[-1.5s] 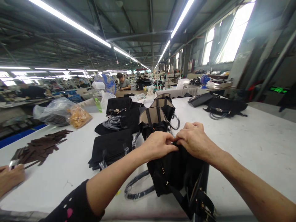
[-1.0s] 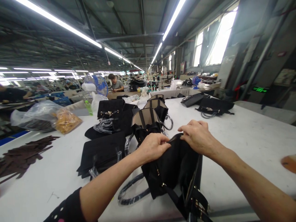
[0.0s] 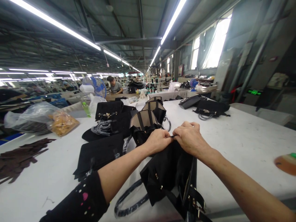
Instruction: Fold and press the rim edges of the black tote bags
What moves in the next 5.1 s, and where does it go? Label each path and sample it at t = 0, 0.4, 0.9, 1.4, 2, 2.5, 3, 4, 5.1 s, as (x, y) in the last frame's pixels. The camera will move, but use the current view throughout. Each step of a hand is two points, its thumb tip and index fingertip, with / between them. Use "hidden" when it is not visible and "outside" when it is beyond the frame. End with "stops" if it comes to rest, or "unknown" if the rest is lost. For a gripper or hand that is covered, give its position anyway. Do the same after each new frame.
black tote bag with gold hardware: (172, 173) (176, 182) (174, 182) (172, 182) (174, 179) (179, 180) (183, 175) (183, 175) (182, 171)
left hand: (172, 140)/(169, 145) (165, 146)/(164, 151) (166, 147)/(172, 144) (169, 146)/(169, 147) (154, 146)/(154, 140) (172, 154)/(171, 152) (178, 140)/(177, 141) (179, 137)/(176, 138) (170, 133)/(169, 134)
right hand: (177, 136)/(174, 138) (181, 142)/(174, 137) (181, 138)/(174, 135) (180, 138)/(173, 135) (207, 179)/(201, 160) (200, 171)/(198, 163) (200, 153)/(201, 149) (197, 145)/(200, 147) (181, 137)/(185, 140)

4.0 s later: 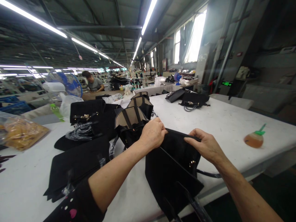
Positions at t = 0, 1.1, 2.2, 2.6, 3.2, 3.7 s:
black tote bag with gold hardware: (174, 169) (172, 165) (183, 167) (183, 169) (181, 170) (182, 172)
left hand: (167, 131)/(164, 133) (158, 128)/(157, 130) (152, 139)/(157, 135) (156, 138)/(157, 134) (156, 136)/(156, 135) (159, 136)/(156, 137)
right hand: (185, 138)/(188, 139) (169, 131)/(173, 134) (174, 137)/(180, 141) (169, 135)/(168, 135) (162, 134)/(161, 133) (163, 134)/(162, 134)

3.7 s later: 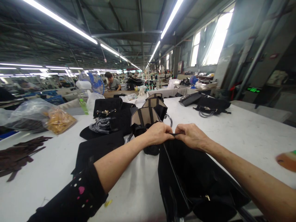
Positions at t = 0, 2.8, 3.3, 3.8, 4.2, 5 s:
black tote bag with gold hardware: (197, 179) hidden (187, 162) (188, 172) (197, 181) (197, 185)

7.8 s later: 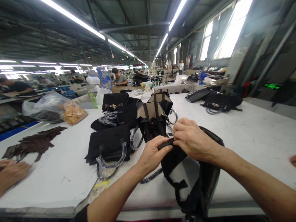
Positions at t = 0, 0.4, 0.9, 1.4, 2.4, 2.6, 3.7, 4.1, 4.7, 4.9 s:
black tote bag with gold hardware: (193, 173) (194, 171) (194, 171) (195, 171) (197, 177) (194, 175) (188, 170) (185, 171) (183, 156) (193, 154)
left hand: (172, 147)/(175, 143) (173, 145)/(175, 143) (169, 140)/(171, 143) (170, 142)/(171, 147) (183, 144)/(177, 150) (188, 140)/(184, 142) (179, 133)/(183, 132) (178, 133)/(182, 134) (171, 125)/(170, 129) (164, 128)/(162, 131)
right hand: (174, 141)/(177, 145) (175, 139)/(177, 144) (194, 134)/(198, 140) (195, 129)/(199, 134) (193, 132)/(196, 136) (191, 132)/(193, 136) (189, 132)/(192, 135) (190, 129)/(192, 134) (195, 129)/(197, 126) (211, 135)/(208, 131)

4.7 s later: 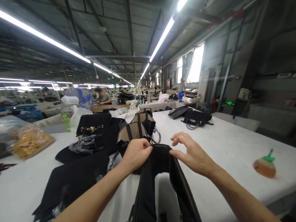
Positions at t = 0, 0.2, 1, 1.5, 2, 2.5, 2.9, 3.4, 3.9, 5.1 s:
black tote bag with gold hardware: (166, 185) (176, 180) (179, 191) (182, 190) (181, 189) (179, 190) (179, 190) (181, 191) (181, 191) (185, 194)
left hand: (152, 148)/(152, 153) (146, 152)/(145, 156) (175, 164)/(177, 157) (177, 151)/(175, 153) (177, 148)/(174, 150) (176, 147)/(172, 148) (175, 150)/(171, 150) (171, 149)/(167, 150) (169, 147)/(166, 149) (162, 156)/(163, 151)
right hand: (174, 152)/(175, 148) (187, 157)/(185, 153) (201, 182)/(199, 179) (203, 168)/(203, 169) (201, 164)/(207, 170) (188, 154)/(194, 160) (181, 151)/(187, 157) (182, 151)/(187, 158) (181, 152)/(186, 159) (186, 153)/(191, 161)

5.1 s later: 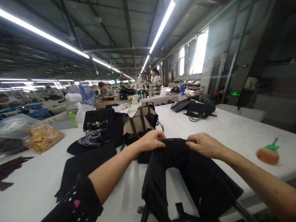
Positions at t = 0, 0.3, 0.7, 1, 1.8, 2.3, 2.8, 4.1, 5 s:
left hand: (165, 147)/(165, 142) (169, 143)/(168, 142) (169, 141)/(168, 143) (168, 141)/(167, 142) (172, 139)/(171, 140) (165, 132)/(167, 139) (164, 145)/(166, 143) stops
right hand: (187, 143)/(193, 150) (186, 141)/(188, 145) (178, 140)/(178, 142) (173, 140)/(175, 142) (180, 141)/(177, 140) (179, 138)/(179, 141) (173, 140)/(171, 139) stops

